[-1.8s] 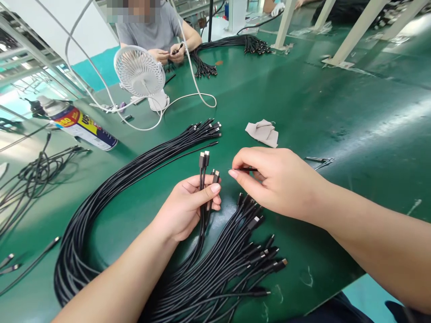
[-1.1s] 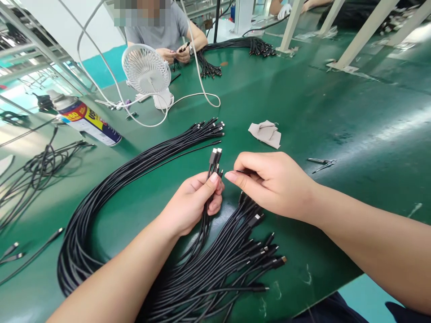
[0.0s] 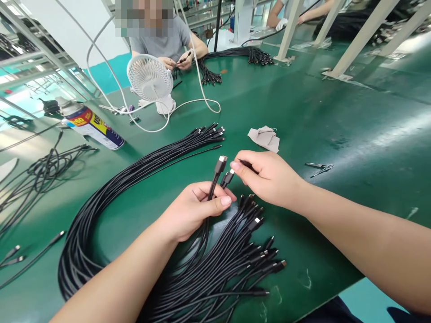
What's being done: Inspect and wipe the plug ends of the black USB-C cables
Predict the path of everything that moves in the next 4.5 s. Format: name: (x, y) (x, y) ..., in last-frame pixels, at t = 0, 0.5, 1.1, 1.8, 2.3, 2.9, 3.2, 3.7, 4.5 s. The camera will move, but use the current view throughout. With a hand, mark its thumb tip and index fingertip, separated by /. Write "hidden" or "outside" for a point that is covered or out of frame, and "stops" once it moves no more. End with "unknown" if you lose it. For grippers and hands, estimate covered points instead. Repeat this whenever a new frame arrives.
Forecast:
small bunch of black USB-C cables: (207, 218) (218, 208) stops
slim black hand tool: (248, 165) (256, 174) (252, 179) (248, 177) (250, 169) hidden hidden hidden hidden
left hand: (237, 198)/(226, 204) (247, 209)/(247, 199) (236, 186)/(240, 203) (234, 185)/(237, 190) (229, 186)/(234, 190) (230, 187)/(234, 194) stops
right hand: (230, 164)/(246, 176) (227, 165)/(234, 173) (219, 180)/(235, 183) (223, 187)/(237, 193) (239, 173)/(239, 173) (246, 181)/(231, 185) (244, 180)/(231, 182) (246, 180)/(233, 184) (246, 180)/(226, 176)

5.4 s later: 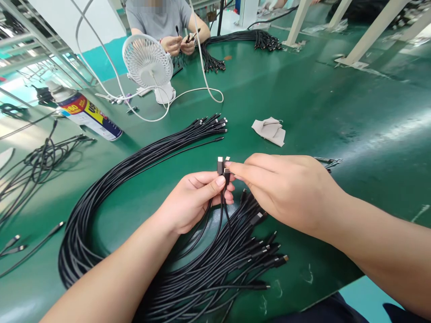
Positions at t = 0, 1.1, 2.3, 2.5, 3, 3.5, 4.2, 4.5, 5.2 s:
small bunch of black USB-C cables: (222, 201) (217, 206) stops
left hand: (233, 179)/(235, 186) (237, 186)/(241, 190) (244, 187)/(216, 193) (243, 187)/(215, 193) (243, 187)/(214, 193) (243, 185)/(216, 192) (243, 185)/(216, 191) stops
right hand: (246, 176)/(227, 168) (241, 163)/(238, 172) (242, 178)/(237, 182) (242, 178)/(237, 182) (245, 177)/(231, 176) (246, 176)/(229, 169) (246, 177)/(232, 176) stops

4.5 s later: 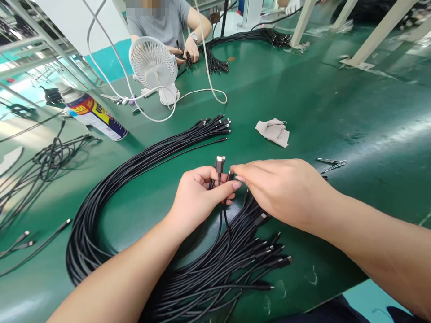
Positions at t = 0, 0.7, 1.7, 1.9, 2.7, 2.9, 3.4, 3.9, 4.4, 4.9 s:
small bunch of black USB-C cables: (223, 207) (223, 207) (226, 210) (225, 210) (226, 210) (226, 212) (231, 204) stops
slim black hand tool: hidden hidden (260, 162) (264, 160) (262, 147) (259, 158) (255, 170) (266, 159) hidden hidden
left hand: (247, 184)/(221, 190) (245, 186)/(223, 189) (251, 192)/(225, 193) (252, 191)/(224, 193) (246, 182)/(246, 189) (249, 187)/(245, 189) (242, 179)/(248, 184) (241, 185)/(240, 184) stops
right hand: (249, 177)/(236, 175) (252, 178)/(237, 173) (243, 162)/(243, 175) (239, 164)/(243, 168) (243, 151)/(243, 158) (237, 156)/(239, 161) (234, 177)/(239, 184) (245, 162)/(240, 156) (256, 177)/(241, 176) (249, 180)/(239, 176)

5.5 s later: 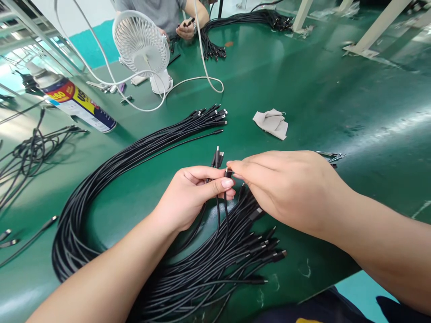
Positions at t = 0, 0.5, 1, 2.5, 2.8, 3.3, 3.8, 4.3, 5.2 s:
slim black hand tool: hidden hidden hidden (256, 161) (260, 158) (262, 165) (270, 154) hidden hidden
left hand: (240, 183)/(234, 178) (241, 181)/(235, 179) (238, 178)/(232, 177) (240, 179)/(236, 183) (235, 175)/(235, 180) (238, 180)/(241, 191) (242, 179)/(243, 183) (238, 178)/(240, 193) (240, 177)/(235, 192)
right hand: (250, 171)/(235, 173) (250, 172)/(229, 166) (253, 166)/(234, 157) (243, 163)/(239, 171) (245, 160)/(246, 168) (230, 172)/(233, 184) (245, 150)/(243, 155) (251, 172)/(241, 178) (256, 168)/(238, 174)

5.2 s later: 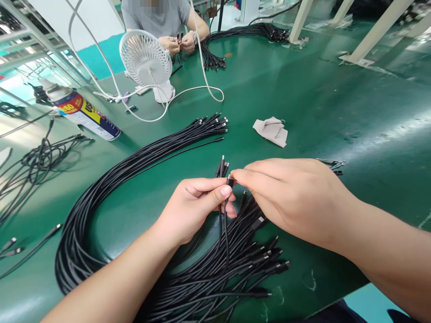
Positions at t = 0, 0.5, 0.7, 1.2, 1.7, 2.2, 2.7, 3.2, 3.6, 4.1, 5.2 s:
small bunch of black USB-C cables: (223, 209) (223, 209) (222, 209) (223, 209) (224, 211) (225, 213) (225, 213) (224, 210) (221, 206) (216, 203) (216, 201)
slim black hand tool: hidden hidden hidden (271, 177) hidden (286, 169) (273, 162) (270, 166) hidden (265, 170) (326, 182)
light grey wiping cloth: (271, 131) (271, 131) (271, 131) (271, 131) (271, 131) (271, 131) (271, 131) (271, 131) (271, 131) (271, 131) (252, 134)
left hand: (242, 187)/(237, 202) (241, 188)/(236, 202) (240, 187)/(237, 202) (240, 185)/(242, 194) (240, 188)/(242, 193) (241, 189)/(242, 194) (243, 189)/(244, 195) (240, 186)/(240, 195) (236, 183)/(235, 191) (230, 175)/(232, 183) (228, 174)/(231, 183)
right hand: (257, 179)/(239, 183) (256, 180)/(233, 174) (256, 179)/(233, 173) (241, 178)/(231, 175) (242, 167)/(244, 180) (238, 172)/(239, 172) (239, 160)/(248, 170) (235, 174)/(232, 170) (233, 176)/(233, 171) (250, 174)/(257, 176) (274, 104)/(254, 117)

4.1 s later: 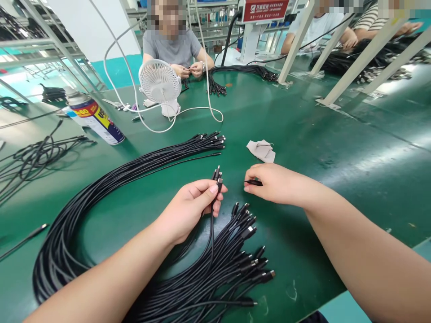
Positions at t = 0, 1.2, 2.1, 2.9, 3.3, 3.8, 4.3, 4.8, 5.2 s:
small bunch of black USB-C cables: (212, 209) (212, 208) (212, 210) (209, 208) (210, 216) (212, 219) stops
slim black hand tool: (255, 182) (300, 195) stops
light grey wiping cloth: (261, 151) (247, 153) (254, 158) (244, 168) (221, 189) (231, 189) (230, 192) (225, 197) (228, 197)
left hand: (226, 185)/(228, 192) (225, 183)/(226, 193) (227, 185)/(225, 193) (225, 183)/(223, 194) (233, 191)/(224, 203) (235, 189)/(225, 205) (235, 192)/(224, 203) (234, 202)/(219, 197) (229, 203)/(224, 202)
right hand: (243, 187)/(249, 189) (265, 131)/(249, 139) (255, 138)/(253, 141) (257, 146)/(241, 154) (220, 191)/(220, 183) (224, 183)/(230, 192) (228, 177)/(230, 190) (220, 186)/(226, 191) (226, 182)/(231, 194)

